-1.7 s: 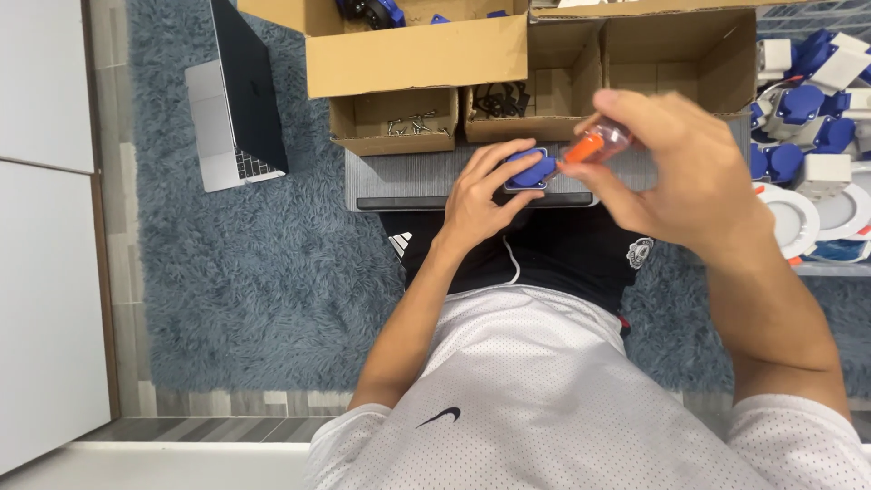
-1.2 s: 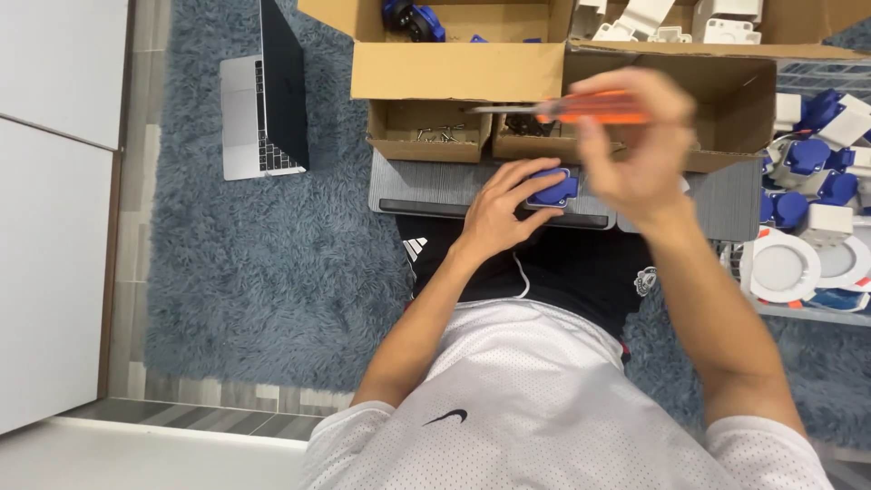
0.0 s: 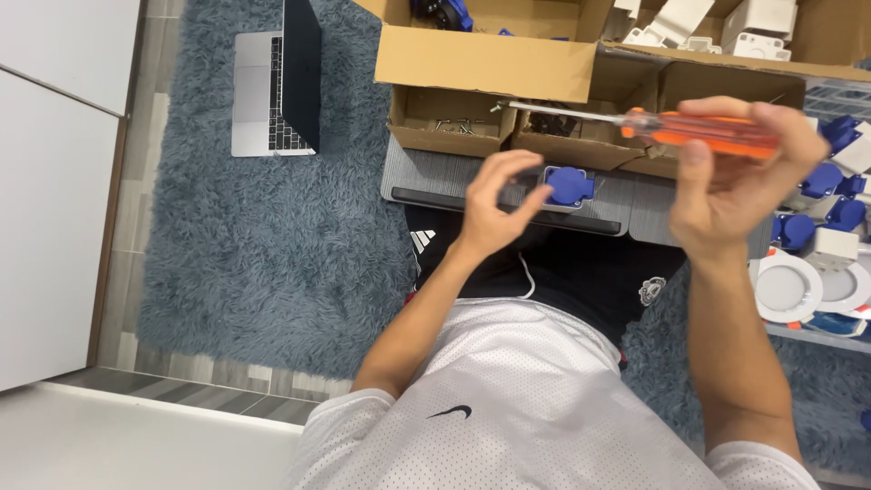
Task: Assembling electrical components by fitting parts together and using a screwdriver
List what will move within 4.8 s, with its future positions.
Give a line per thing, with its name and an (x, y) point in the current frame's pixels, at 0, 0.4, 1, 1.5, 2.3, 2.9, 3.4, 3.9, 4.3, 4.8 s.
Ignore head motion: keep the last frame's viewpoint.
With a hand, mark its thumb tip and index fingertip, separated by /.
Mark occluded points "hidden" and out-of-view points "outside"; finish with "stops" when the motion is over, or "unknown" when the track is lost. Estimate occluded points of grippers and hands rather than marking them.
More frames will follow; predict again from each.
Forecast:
orange-handled screwdriver: (653, 127) (702, 172) (745, 211) (766, 180) (691, 117) (665, 108) (663, 116) (666, 109) stops
small metal screw: (497, 106) (507, 155) (520, 188) (549, 197) (601, 183) hidden hidden hidden hidden hidden
left hand: (548, 189)/(540, 164) (506, 175)/(486, 141) (517, 195)/(509, 184) (544, 204)/(538, 197) (576, 217)/(569, 176) stops
right hand: (701, 134)/(754, 116) (778, 190)/(848, 160) (831, 231)/outside (843, 176)/outside (700, 103)/(757, 38) (644, 120)/(686, 39) (680, 132)/(679, 36) (626, 107)/(695, 37) (684, 132)/(695, 40) (617, 113)/(693, 46)

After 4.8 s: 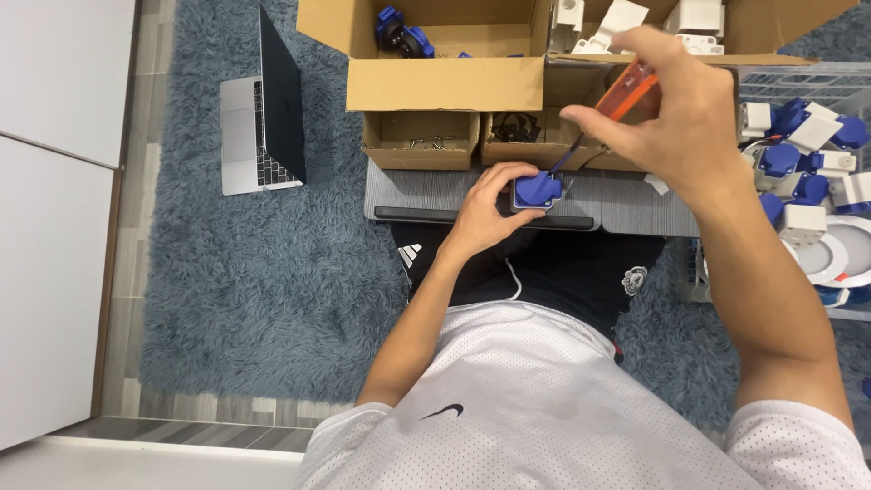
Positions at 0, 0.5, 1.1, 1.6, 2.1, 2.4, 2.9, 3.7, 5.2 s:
orange-handled screwdriver: (610, 105) (596, 109) (599, 107) (592, 109) (595, 110) (590, 111) (597, 112) (595, 109) (587, 118)
right hand: (564, 112)/(617, 46) (603, 125)/(593, 43) (581, 115)/(588, 50) (567, 116)/(587, 51) (581, 115)/(585, 57) (595, 124)/(592, 43) (549, 114)/(600, 51) (569, 122)/(591, 58) (581, 145)/(588, 80)

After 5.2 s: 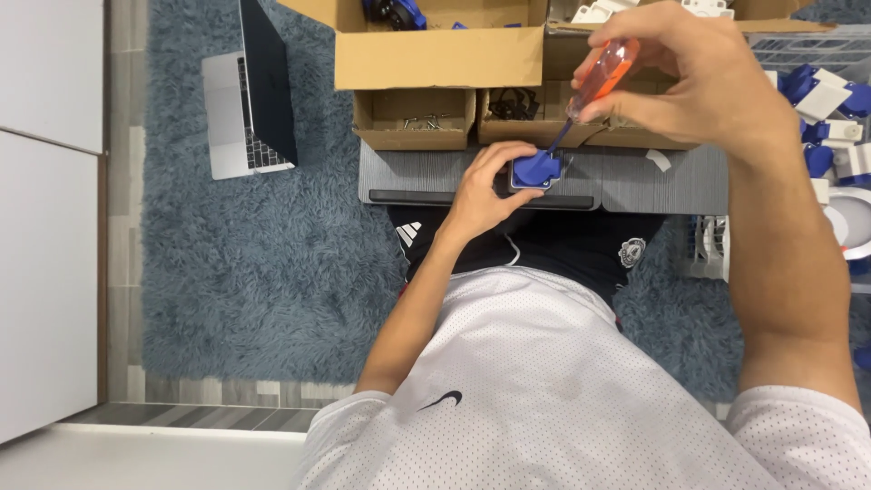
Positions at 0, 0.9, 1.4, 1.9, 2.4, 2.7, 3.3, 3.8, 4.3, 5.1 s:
orange-handled screwdriver: (591, 90) (517, 89) (516, 88) (590, 90) (659, 117) (665, 133) (692, 143) (687, 145) (702, 129) (702, 116)
small metal screw: hidden hidden (431, 113) (446, 104) (471, 123) (481, 141) (475, 162) (476, 170) (502, 172) (580, 173)
left hand: (542, 192)/(536, 153) (514, 198)/(536, 154) (528, 193)/(527, 147) (554, 202)/(528, 161) (468, 142)/(458, 120) (479, 146)/(477, 133) (477, 172)/(464, 167) (479, 179)/(467, 177) (503, 182)/(495, 180) (539, 189)/(559, 156)
right hand: (584, 119)/(592, 48) (527, 88)/(551, 54) (531, 84)/(558, 55) (628, 82)/(670, 64) (730, 106)/(766, 95) (742, 124)/(784, 108) (784, 133)/(804, 105) (778, 134)/(796, 111) (783, 110)/(833, 69) (729, 87)/(804, 35)

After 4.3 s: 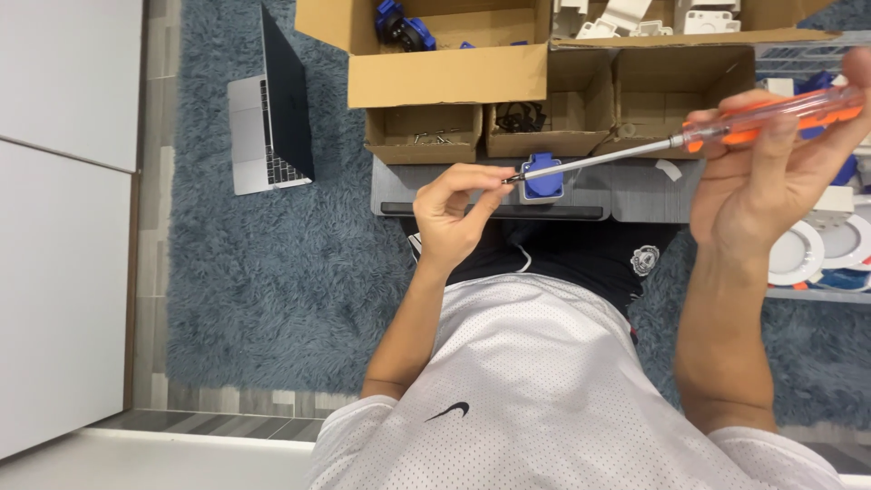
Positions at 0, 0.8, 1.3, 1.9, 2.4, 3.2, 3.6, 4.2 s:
orange-handled screwdriver: (708, 133) (704, 120) (675, 101) (668, 85) (665, 83) (654, 89) (652, 99) (663, 94)
blue-capped white socket: (542, 180) (556, 178) (561, 174) stops
small metal screw: (508, 180) (583, 178) (586, 161) hidden hidden hidden hidden hidden
left hand: (509, 189)/(500, 187) (548, 197)/(566, 163) (568, 198)/(564, 163) stops
right hand: (789, 112)/(839, 70) (729, 91)/(799, 37) (690, 72)/(748, 19) (640, 99)/(704, 17) (649, 86)/(687, 13) (614, 94)/(683, 20) (676, 100)/(678, 33) (623, 100)/(694, 20)

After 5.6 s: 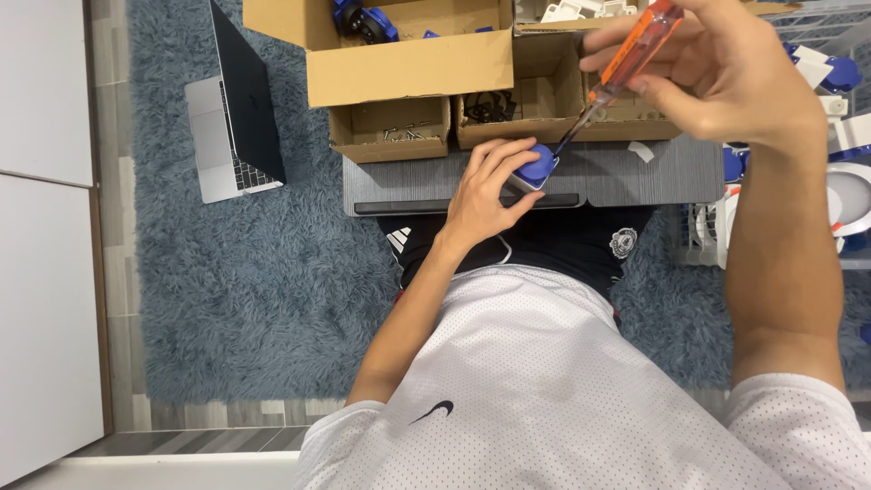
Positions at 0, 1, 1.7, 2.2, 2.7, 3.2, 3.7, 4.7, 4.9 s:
orange-handled screwdriver: (618, 72) (617, 83) (619, 86) (618, 87) (611, 89) (620, 91) (640, 81) (468, 105) (477, 105)
right hand: (632, 79)/(622, 28) (628, 90)/(621, 16) (572, 92)/(633, 27) (628, 100)/(620, 17) (594, 100)/(612, 21) (602, 109)/(626, 33) (645, 59)/(676, 10) (468, 118)/(473, 86) (485, 114)/(489, 82)

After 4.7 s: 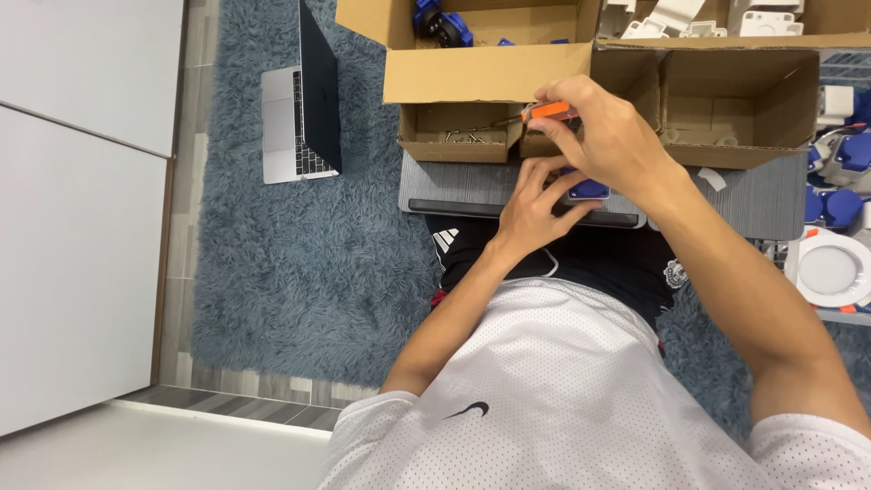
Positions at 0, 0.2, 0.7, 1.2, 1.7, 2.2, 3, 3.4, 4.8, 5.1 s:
orange-handled screwdriver: (539, 113) (548, 114) (639, 135) (671, 162) (702, 167) (705, 168) (749, 150) (723, 138) (702, 142) (695, 144)
small metal screw: hidden (491, 122) (501, 122) (500, 153) (492, 171) (491, 184) (621, 190) (619, 188) hidden hidden
left hand: (599, 203)/(587, 173) (597, 201)/(591, 173) (530, 177)/(526, 160) (500, 161)/(494, 146) (490, 179)/(487, 171) (488, 190)/(486, 182) (587, 202)/(592, 177) stops
right hand: (537, 126)/(547, 95) (555, 124)/(564, 92) (672, 138)/(730, 127) (723, 176)/(792, 147) (790, 170)/(835, 144) (800, 165)/(842, 142) (761, 144)/outside (729, 134)/(806, 80) (669, 129)/(741, 80) (663, 147)/(706, 84)

